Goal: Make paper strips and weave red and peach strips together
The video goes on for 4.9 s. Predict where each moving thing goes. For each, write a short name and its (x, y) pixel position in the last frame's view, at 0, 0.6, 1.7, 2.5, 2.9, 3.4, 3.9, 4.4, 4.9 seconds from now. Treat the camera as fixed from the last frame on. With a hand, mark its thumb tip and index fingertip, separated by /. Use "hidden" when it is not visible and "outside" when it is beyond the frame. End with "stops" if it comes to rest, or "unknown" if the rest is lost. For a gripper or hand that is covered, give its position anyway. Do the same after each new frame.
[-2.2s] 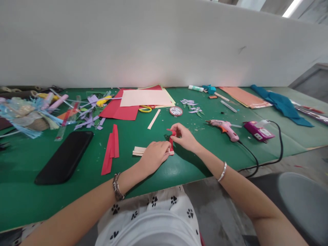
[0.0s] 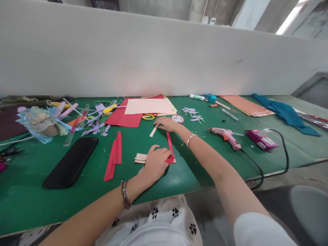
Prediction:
woven red and peach paper strips: (171, 152) (172, 156) stops
peach paper strip: (154, 131) (155, 125) (163, 117) (171, 128) (171, 127) (166, 143) (167, 143) (167, 142) (167, 148)
right hand: (159, 127)/(154, 126) (160, 126)/(159, 127) (164, 118)/(161, 122) (171, 122)/(170, 127) (174, 124)/(176, 129) (176, 144)/(173, 136) (174, 142)/(172, 141) (176, 144)/(175, 144) (176, 150)/(172, 148)

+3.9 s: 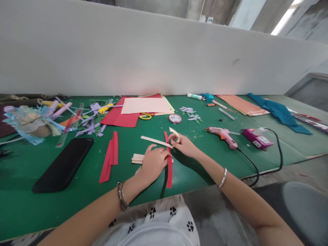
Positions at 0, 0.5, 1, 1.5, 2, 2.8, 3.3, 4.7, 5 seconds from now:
peach paper strip: (164, 143) (164, 142) (165, 148) (169, 148) (175, 151) (177, 151) (178, 151) (170, 150) (163, 144)
left hand: (170, 158)/(170, 157) (169, 157)/(170, 157) (170, 157)/(170, 157) (169, 156)/(170, 157) (171, 155)/(170, 156) (170, 149)/(169, 149) (167, 147)/(165, 142) (166, 170)/(170, 162) (163, 163)/(168, 160)
right hand: (171, 142)/(169, 140) (173, 143)/(172, 144) (173, 149)/(170, 148) (171, 149)/(169, 147) (173, 153)/(170, 150) (172, 152)/(170, 150) (172, 153)/(170, 147) (168, 149)/(167, 153) (167, 152)/(167, 151)

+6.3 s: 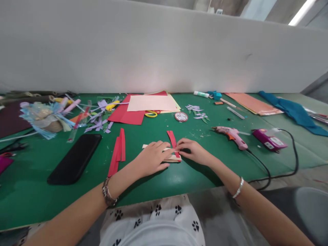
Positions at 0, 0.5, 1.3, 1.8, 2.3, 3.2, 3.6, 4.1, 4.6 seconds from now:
woven red and peach paper strips: (175, 156) (168, 156) (168, 157) (168, 157) (173, 157) (166, 157) (165, 157) (164, 157) (168, 158)
peach paper strip: (165, 148) (159, 147) (159, 148) (160, 148) (149, 146) (157, 148) (158, 148) (158, 148) (161, 148)
bunch of red paper strips: (118, 151) (118, 151) (118, 151) (118, 151) (118, 151) (118, 151) (112, 155) (100, 123) (106, 146)
left hand: (169, 165)/(174, 153) (143, 167)/(144, 145) (150, 160)/(153, 164) (143, 160)/(150, 155) (171, 166)/(173, 150) (129, 126)/(127, 117) (124, 145)/(120, 142) (112, 120)/(111, 124) (120, 131)/(114, 134)
right hand: (178, 152)/(174, 153) (175, 164)/(171, 152) (175, 164)/(171, 152) (175, 165)/(171, 152) (176, 164)/(170, 148) (175, 164)/(167, 151) (174, 160)/(168, 152) (174, 161)/(168, 152) (176, 147)/(169, 145)

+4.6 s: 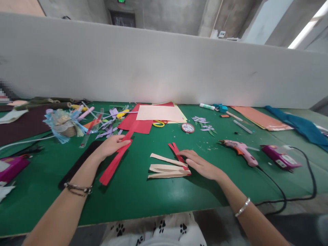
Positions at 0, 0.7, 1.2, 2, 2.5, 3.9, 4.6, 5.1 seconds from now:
peach paper strip: (169, 160) (169, 160) (169, 160) (169, 160) (169, 160) (175, 164) (166, 173) (162, 173)
bunch of red paper strips: (119, 155) (121, 162) (121, 165) (122, 160) (121, 154) (119, 153) stops
left hand: (130, 140)/(124, 143) (129, 142)/(125, 140) (129, 151)/(131, 142) (128, 144)/(127, 147) (129, 139)/(127, 144) (172, 179)/(174, 163) (176, 159)/(179, 153) (170, 157)/(168, 159)
right hand: (184, 159)/(175, 157) (200, 121)/(199, 120) (195, 122)/(195, 121) (177, 151)/(175, 153) (177, 148)/(175, 150) (184, 174)/(178, 167) (183, 164)/(179, 155) (179, 159)/(175, 152)

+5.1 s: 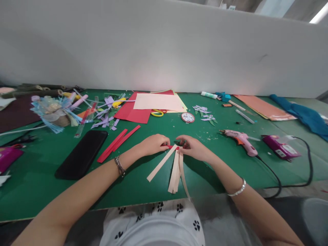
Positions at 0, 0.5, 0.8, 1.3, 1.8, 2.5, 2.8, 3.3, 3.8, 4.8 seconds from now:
woven red and peach paper strips: (176, 161) (170, 148) (165, 138) (159, 128) (155, 126) (154, 126) (156, 125) (157, 126) (154, 126) (155, 129)
peach paper strip: (161, 163) (160, 155) (161, 145) (153, 134) (148, 133) (148, 133) (149, 130) hidden hidden hidden
left hand: (170, 147)/(168, 149) (163, 136)/(161, 138) (157, 128)/(157, 129) (154, 120)/(153, 123) (150, 118)/(147, 124) (149, 115)/(148, 120) (153, 115)/(149, 118) (151, 115)/(148, 121) stops
right hand: (178, 149)/(175, 142) (172, 137)/(170, 133) (168, 128)/(166, 127) (164, 118)/(165, 127) (160, 116)/(159, 119) (159, 115)/(156, 117) (160, 115)/(157, 117) (160, 114)/(156, 115) (155, 116)/(153, 111) (155, 117)/(153, 118)

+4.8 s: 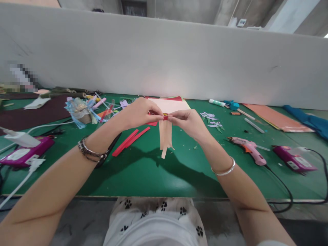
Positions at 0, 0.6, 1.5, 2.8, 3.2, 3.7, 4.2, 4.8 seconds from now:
woven red and peach paper strips: (166, 129) (167, 134) (165, 148) (160, 156) (159, 157) (157, 158) stops
peach paper strip: hidden hidden (173, 158) (172, 161) (172, 162) (159, 161) stops
left hand: (163, 118)/(161, 122) (164, 121)/(159, 126) (159, 141)/(158, 145) (155, 165)/(157, 150) (156, 166)/(157, 149) (156, 165)/(158, 152) (157, 171)/(158, 155) (157, 172)/(157, 154)
right hand: (167, 118)/(164, 120) (166, 121)/(163, 124) (169, 155)/(178, 157) (168, 150)/(174, 156) (169, 150)/(176, 156) (161, 158)/(161, 158) (162, 158)/(161, 157) (159, 156)/(161, 156)

